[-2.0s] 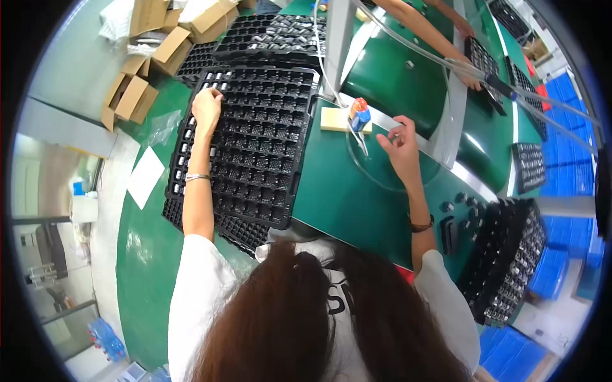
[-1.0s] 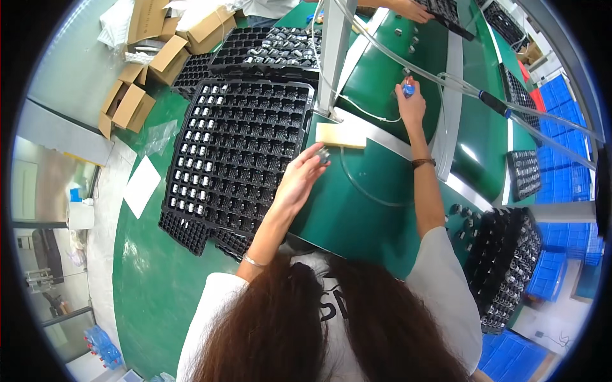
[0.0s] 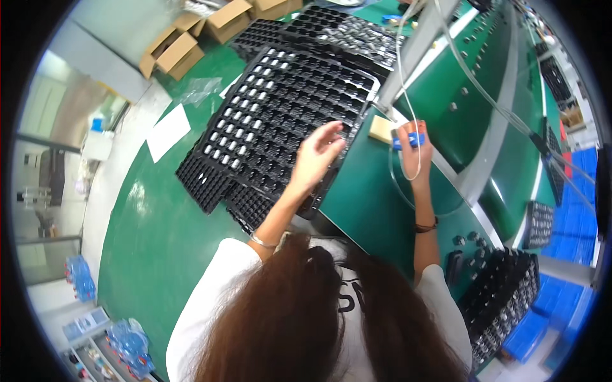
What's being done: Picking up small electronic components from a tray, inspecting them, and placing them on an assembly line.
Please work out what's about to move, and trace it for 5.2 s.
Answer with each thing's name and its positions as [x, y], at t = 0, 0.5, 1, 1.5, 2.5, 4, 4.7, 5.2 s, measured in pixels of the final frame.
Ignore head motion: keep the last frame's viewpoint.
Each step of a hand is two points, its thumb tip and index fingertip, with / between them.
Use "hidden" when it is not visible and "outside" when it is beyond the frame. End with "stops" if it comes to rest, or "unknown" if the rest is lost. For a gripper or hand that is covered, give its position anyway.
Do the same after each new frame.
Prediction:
blue and orange wired test clamp: [409, 138] [403, 130] [406, 130] [459, 114] [400, 152] [407, 134] [461, 114] [421, 143]
small electronic component: hidden hidden [322, 136] [373, 146] [382, 151] hidden [464, 101] [455, 109]
small electronic component: hidden hidden hidden hidden hidden [347, 157] [355, 160] [388, 150]
left hand: [343, 143]/[340, 125] [249, 138]/[245, 138] [309, 129]/[320, 129] [360, 143]/[368, 142] [375, 155]/[374, 141] [340, 150]/[350, 150] [351, 156]/[358, 148] [384, 153]/[388, 145]
right hand: [402, 130]/[404, 128] [399, 150]/[423, 133] [393, 135]/[413, 124] [450, 108]/[458, 109] [399, 140]/[394, 137] [388, 142]/[415, 124] [454, 108]/[462, 109] [424, 130]/[415, 127]

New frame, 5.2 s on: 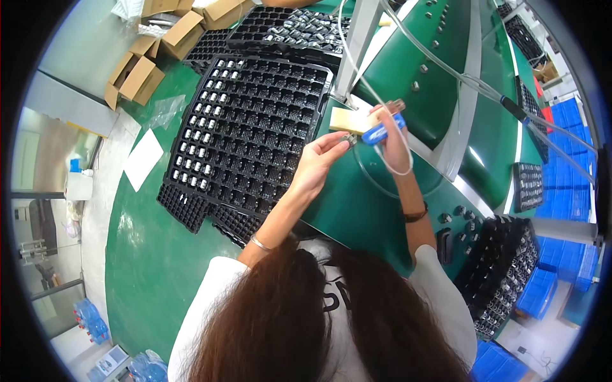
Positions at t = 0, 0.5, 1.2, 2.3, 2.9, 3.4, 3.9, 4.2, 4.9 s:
blue and orange wired test clamp: [384, 126] [365, 143] [373, 116] [398, 99] [401, 109] [362, 139] [374, 117] stops
small electronic component: [352, 139] [346, 144] hidden hidden [416, 85] stops
small electronic component: hidden hidden hidden [290, 147] [338, 130] [340, 141] hidden hidden hidden
left hand: [345, 144]/[349, 135] [340, 150]/[342, 140] [227, 155]/[218, 146] [279, 146]/[287, 141] [331, 135]/[335, 124] [340, 148]/[341, 134] [208, 181]/[202, 174] [205, 186]/[200, 184] [266, 147]/[276, 142]
right hand: [385, 112]/[375, 111] [362, 137]/[354, 131] [358, 114]/[370, 108] [385, 96]/[396, 90] [400, 101]/[396, 99] [355, 135]/[352, 126] [356, 120]/[372, 106] [377, 129]/[397, 111] [357, 117]/[370, 107]

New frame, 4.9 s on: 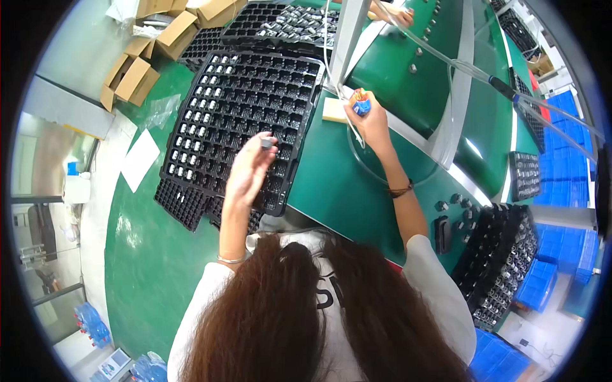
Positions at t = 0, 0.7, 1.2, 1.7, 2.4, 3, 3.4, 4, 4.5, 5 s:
blue and orange wired test clamp: [361, 104] [416, 81] [359, 125] [360, 104] [357, 106] [417, 77] [394, 89] [354, 126] [350, 128] [365, 106]
small electronic component: [266, 142] [334, 117] [334, 124] hidden hidden [418, 66] [413, 66] [400, 66] stops
small electronic component: hidden hidden hidden hidden [184, 146] [284, 131] [332, 123] [335, 123] [331, 126] hidden
left hand: [258, 139]/[268, 134] [331, 122]/[335, 117] [338, 130]/[340, 123] [214, 146]/[208, 137] [193, 142]/[189, 143] [273, 130]/[281, 123] [325, 124]/[330, 117] [328, 123]/[332, 118] [329, 129]/[331, 120] [276, 163]/[252, 109]
right hand: [348, 107]/[361, 97] [409, 72]/[417, 72] [355, 119]/[348, 114] [346, 105]/[357, 99] [368, 130]/[377, 113] [399, 74]/[408, 72] [399, 81]/[392, 79] [356, 117]/[349, 110] [351, 119]/[343, 115] [354, 109]/[368, 100]

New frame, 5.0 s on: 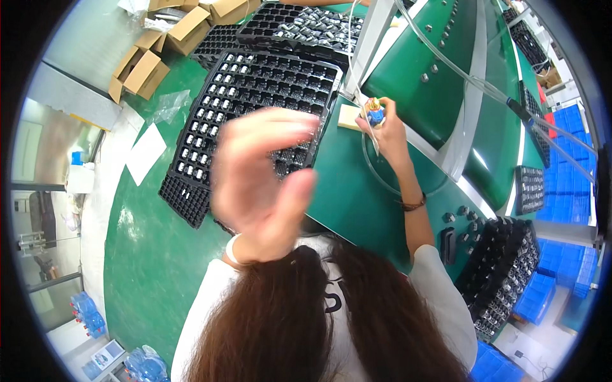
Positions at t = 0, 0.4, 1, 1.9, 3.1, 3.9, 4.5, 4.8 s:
blue and orange wired test clamp: [374, 113] [362, 110] [362, 110] [362, 110] [361, 129] [364, 113] [372, 106] [422, 87]
small electronic component: hidden hidden hidden [222, 96] [343, 127] hidden hidden [424, 72]
small electronic component: hidden hidden hidden hidden hidden hidden [314, 127] [337, 127]
right hand: [362, 116]/[376, 107] [473, 260]/[503, 253] [497, 169]/[509, 149] [373, 120]/[379, 111] [356, 123]/[351, 117] [351, 118]/[368, 103] [361, 107]/[374, 100] [410, 83]/[420, 83]

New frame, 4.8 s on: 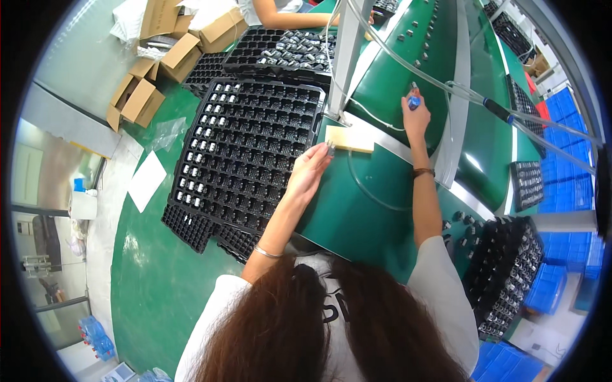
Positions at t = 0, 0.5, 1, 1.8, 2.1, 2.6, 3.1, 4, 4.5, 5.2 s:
blue and orange wired test clamp: [414, 101] [370, 136] [362, 136] [358, 131] [358, 131] [400, 102] [395, 112] [362, 132] [354, 139] [359, 133]
small electronic component: [414, 87] [400, 97] [400, 97] [400, 97] [400, 97] hidden hidden hidden hidden hidden
small electronic component: [330, 149] [340, 148] hidden hidden hidden [408, 87] stops
small electronic component: hidden hidden hidden hidden [192, 187] [290, 146] [342, 139] hidden hidden hidden
left hand: [323, 147]/[329, 144] [334, 147]/[339, 143] [302, 156]/[296, 142] [203, 192]/[195, 188] [196, 184]/[194, 185] [280, 145]/[287, 141] [341, 137]/[346, 134] [283, 132]/[277, 122] [218, 122]/[215, 122] [305, 154]/[316, 148]
right hand: [402, 98]/[412, 97] [371, 120]/[361, 122] [353, 129]/[355, 130] [375, 144]/[389, 128] [373, 145]/[381, 132] [387, 101]/[396, 99] [394, 104]/[391, 106] [349, 132]/[356, 130] [353, 154]/[375, 129] [348, 141]/[358, 128]

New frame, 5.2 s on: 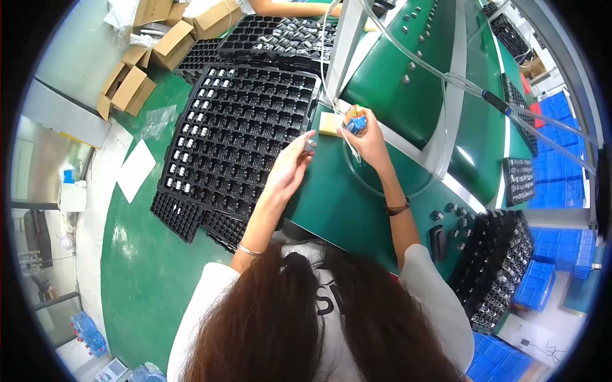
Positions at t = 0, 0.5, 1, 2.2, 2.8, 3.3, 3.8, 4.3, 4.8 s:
blue and orange wired test clamp: [356, 120] [413, 93] [371, 125] [354, 121] [349, 121] [352, 121] [398, 101] [415, 90] [376, 108]
small electronic component: [310, 145] [314, 147] [334, 138] hidden hidden hidden hidden hidden [400, 87]
small electronic component: hidden hidden hidden hidden hidden [189, 142] [187, 144] [233, 123] [306, 126]
left hand: [302, 139]/[312, 133] [305, 144]/[309, 135] [327, 140]/[333, 133] [224, 115]/[214, 106] [200, 141]/[193, 135] [193, 142]/[187, 139] [184, 139]/[182, 141] [223, 124]/[230, 116] [302, 132]/[305, 124]
right hand: [345, 128]/[355, 115] [401, 88]/[409, 87] [371, 117]/[367, 111] [342, 121]/[354, 116] [369, 152]/[383, 138] [340, 131]/[355, 115] [384, 98]/[394, 93] [406, 85]/[417, 83] [375, 99]/[370, 98]

